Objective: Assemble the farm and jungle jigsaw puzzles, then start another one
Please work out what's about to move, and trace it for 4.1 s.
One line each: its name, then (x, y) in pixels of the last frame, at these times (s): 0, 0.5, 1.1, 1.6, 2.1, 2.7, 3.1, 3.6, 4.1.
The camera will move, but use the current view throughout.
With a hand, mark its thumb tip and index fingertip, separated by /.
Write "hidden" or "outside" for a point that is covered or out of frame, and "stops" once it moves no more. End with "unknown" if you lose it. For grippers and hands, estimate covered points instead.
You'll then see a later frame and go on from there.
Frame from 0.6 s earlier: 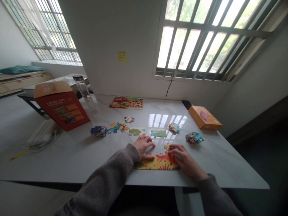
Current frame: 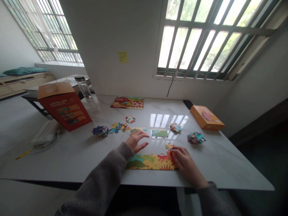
pink and cream puzzle piece: (130, 119) (130, 119) (129, 120) (129, 121) (129, 136) (131, 141) (133, 142) (134, 141) (151, 134)
left hand: (147, 144)/(148, 139) (126, 135)/(127, 136) (123, 134)/(125, 134) (123, 133)/(125, 132) (126, 133)/(126, 129) (131, 137)/(131, 136) (133, 140)/(134, 135) (133, 147)/(135, 134) (130, 139)/(133, 138)
right hand: (175, 156)/(170, 153) (174, 154)/(170, 150) (135, 124)/(133, 122) (131, 123)/(131, 118) (133, 140)/(130, 130) (137, 146)/(133, 141) (137, 147)/(133, 138) (139, 145)/(135, 137) (154, 135)/(153, 130)

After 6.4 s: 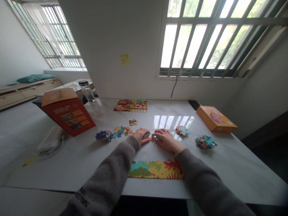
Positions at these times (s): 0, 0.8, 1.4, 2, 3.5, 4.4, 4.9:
blue dinosaur puzzle piece: (117, 134) (117, 134) (117, 134) (117, 134) (116, 133) (114, 122) (152, 134)
left hand: (149, 140)/(150, 134) (146, 139)/(148, 137) (147, 138)/(148, 138) (147, 138)/(147, 138) (113, 138)/(119, 125) (115, 125)/(115, 124) (148, 136)/(148, 134)
right hand: (156, 140)/(153, 136) (155, 140)/(152, 138) (164, 135)/(159, 131) (164, 140)/(161, 136) (163, 141)/(161, 136) (164, 141)/(161, 136) (161, 141)/(158, 128)

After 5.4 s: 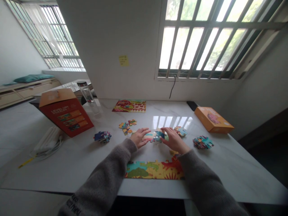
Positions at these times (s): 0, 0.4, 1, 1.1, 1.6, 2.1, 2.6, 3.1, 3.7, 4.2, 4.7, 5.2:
pink and cream puzzle piece: (150, 136) (150, 136) (149, 139) (147, 138) (144, 137) (143, 137) (144, 136) (144, 136) (143, 136) (142, 135) stops
blue dinosaur puzzle piece: (158, 135) (157, 139) (158, 139) (158, 139) (150, 138) (151, 138) (151, 138) (152, 138) (151, 138) (151, 136) stops
puzzle section with olive tree: (136, 136) (136, 136) hidden hidden hidden (128, 135) (127, 135) (127, 135) (127, 135) (131, 134) stops
puzzle section with light green tree: (166, 136) hidden hidden hidden hidden (158, 138) (159, 138) (160, 139) (159, 138) (165, 135) stops
left hand: (148, 141)/(152, 133) (147, 149)/(151, 138) (145, 140)/(148, 138) (142, 141)/(145, 139) (139, 141)/(143, 139) (141, 141)/(146, 138) (141, 141)/(146, 137) (141, 141)/(146, 138) (140, 140)/(144, 137) (125, 140)/(126, 138) (128, 141)/(129, 137) (127, 142)/(129, 136)
right hand: (162, 138)/(160, 131) (160, 142)/(157, 137) (160, 142)/(157, 137) (160, 142)/(157, 137) (153, 141)/(150, 137) (157, 141)/(152, 134) (161, 142)/(157, 137) (162, 142)/(158, 138) (162, 142)/(157, 139) (161, 147)/(157, 141) (163, 145)/(158, 139) (178, 142)/(172, 136)

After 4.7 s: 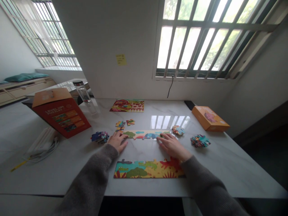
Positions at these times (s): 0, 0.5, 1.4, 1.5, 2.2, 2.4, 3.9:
yellow and green puzzle piece: (130, 122) (130, 122) (130, 122) (130, 122) (132, 122) (133, 121) (146, 145)
left hand: (126, 141)/(127, 136) (126, 141)/(127, 136) (123, 139)/(125, 137) (123, 139)/(125, 137) (131, 126)/(132, 121) (131, 126)/(133, 120) (149, 140)/(146, 138)
right hand: (161, 144)/(157, 138) (176, 141)/(171, 135) (175, 144)/(170, 139) (175, 144)/(170, 139) (174, 145)/(169, 139) (174, 145)/(169, 139) (152, 143)/(154, 146)

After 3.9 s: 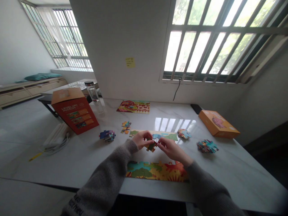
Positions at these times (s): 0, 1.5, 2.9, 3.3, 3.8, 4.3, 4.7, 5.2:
yellow and green puzzle piece: (152, 146) (174, 144) (174, 145) (177, 146) stops
left hand: (155, 142)/(151, 139) (151, 146)/(154, 136) (170, 146)/(174, 141) (174, 151)/(173, 144) (175, 150)/(176, 147) (174, 150)/(176, 147) (175, 150)/(177, 148) (174, 150)/(176, 152)
right hand: (158, 144)/(159, 147) (178, 149)/(176, 144) (180, 149)/(176, 147) (181, 150)/(176, 145) (185, 155)/(179, 147) (185, 154)/(179, 149) (185, 154)/(179, 149) (185, 155)/(180, 153)

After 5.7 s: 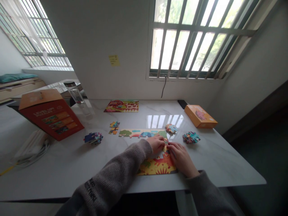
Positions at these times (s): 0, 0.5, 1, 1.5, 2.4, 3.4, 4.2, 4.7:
yellow and green puzzle piece: (166, 143) (164, 142) (163, 142) (163, 142) (160, 141) stops
left hand: (163, 146)/(164, 149) (160, 137)/(163, 134) (161, 139)/(163, 137) (158, 139)/(163, 139) (124, 141)/(124, 133) (121, 141)/(121, 135) (119, 139)/(122, 134) unknown
right hand: (172, 151)/(166, 148) (170, 152)/(165, 147) (167, 153)/(163, 147) (167, 154)/(163, 148) (162, 146)/(163, 137) (161, 147)/(161, 137) stops

